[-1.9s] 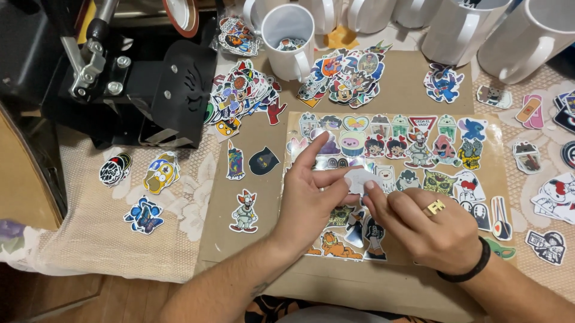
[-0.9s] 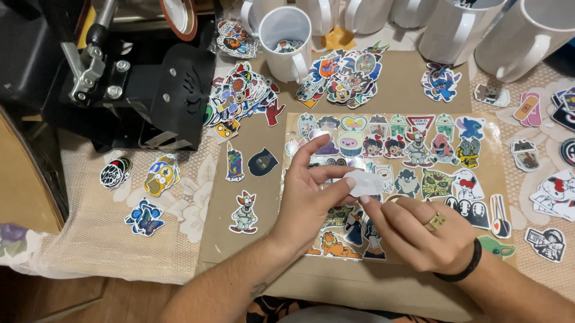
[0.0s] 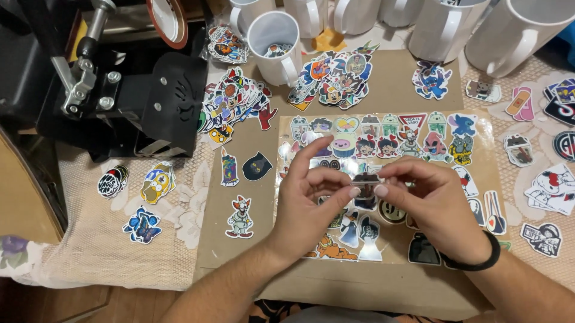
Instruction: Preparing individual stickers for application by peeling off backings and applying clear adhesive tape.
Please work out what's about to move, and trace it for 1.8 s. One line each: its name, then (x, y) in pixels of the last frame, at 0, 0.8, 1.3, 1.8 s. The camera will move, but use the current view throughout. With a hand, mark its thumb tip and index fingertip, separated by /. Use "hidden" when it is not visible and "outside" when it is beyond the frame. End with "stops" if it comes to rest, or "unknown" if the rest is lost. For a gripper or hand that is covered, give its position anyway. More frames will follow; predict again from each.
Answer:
bear drink-cup sticker: (367, 184) (476, 153) stops
right hand: (377, 190)/(377, 179) (497, 148)/(496, 134) (495, 148)/(506, 131) (491, 144)/(507, 128)

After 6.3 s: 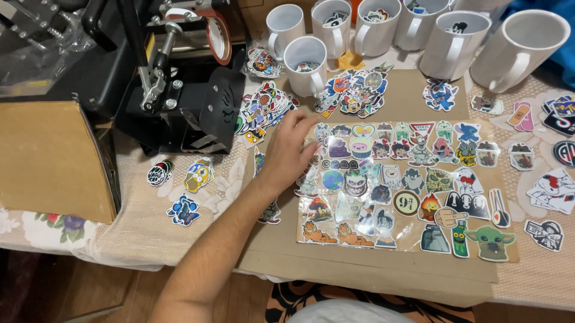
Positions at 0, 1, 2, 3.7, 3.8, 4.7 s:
black-handled scissors: hidden (399, 268) (410, 251) hidden hidden hidden
left hand: (317, 145)/(320, 123) (358, 207)/(365, 200) (345, 208)/(351, 203) (306, 165)/(277, 98) (311, 182)/(287, 106) (318, 199)/(298, 121)
right hand: (515, 282)/(524, 248) (369, 285)/(377, 257) (387, 261)/(405, 247) unknown

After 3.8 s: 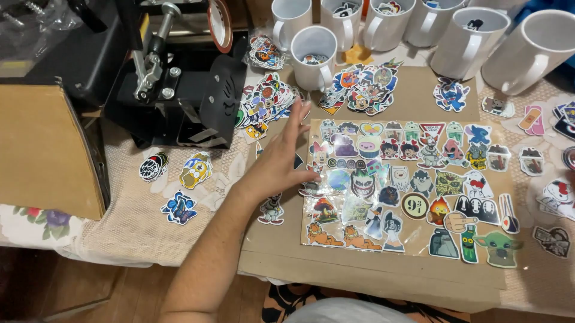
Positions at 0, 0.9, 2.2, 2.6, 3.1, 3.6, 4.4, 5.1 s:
clown sticker: (311, 185) (311, 185) (311, 185) (311, 185) (312, 184) (309, 175) (360, 193) (363, 195)
left hand: (318, 178)/(297, 98) (324, 197)/(307, 113) (310, 156)/(306, 114) (304, 145)/(294, 108) (300, 141)/(289, 105) (299, 149)/(286, 105) (352, 193)/(341, 132) (357, 199)/(345, 134)

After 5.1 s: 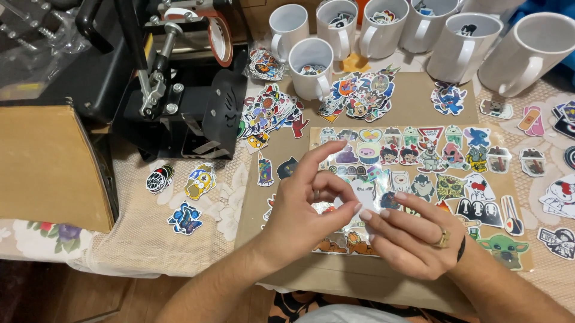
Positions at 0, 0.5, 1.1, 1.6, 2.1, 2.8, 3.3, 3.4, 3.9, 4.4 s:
clown sticker: (361, 203) (351, 200) (344, 173) (318, 186) stops
piece of clear tape: hidden hidden hidden hidden (314, 211) (369, 217) (368, 220) (369, 199) (363, 168) (373, 176)
left hand: (356, 206)/(343, 144) (361, 212)/(296, 129) (293, 188)/(242, 137) (313, 222)/(288, 176) (315, 220)/(314, 199) (359, 226)/(367, 211) (347, 212)/(354, 203) (345, 201)/(353, 197) (343, 164)/(348, 162) (368, 170)/(368, 162)
right hand: (371, 240)/(379, 233) (369, 248)/(373, 236) (359, 170)/(351, 169) (322, 174)/(314, 160) (324, 169)/(322, 156) (375, 212)/(374, 213) (390, 219)/(385, 223) (393, 203)/(386, 200) (383, 174)/(377, 164) (388, 180)/(377, 174)

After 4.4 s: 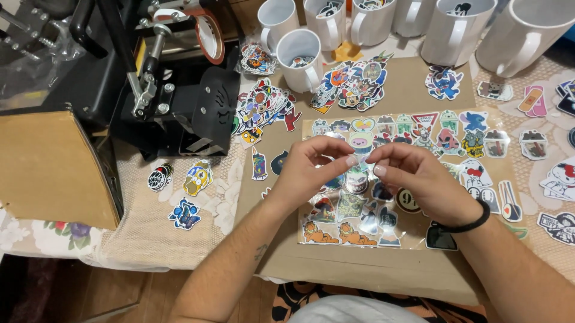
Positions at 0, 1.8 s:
piece of clear tape: (361, 167) (505, 253)
left hand: (354, 161)/(355, 153) (482, 256)/(479, 247)
right hand: (377, 170)/(367, 165) outside

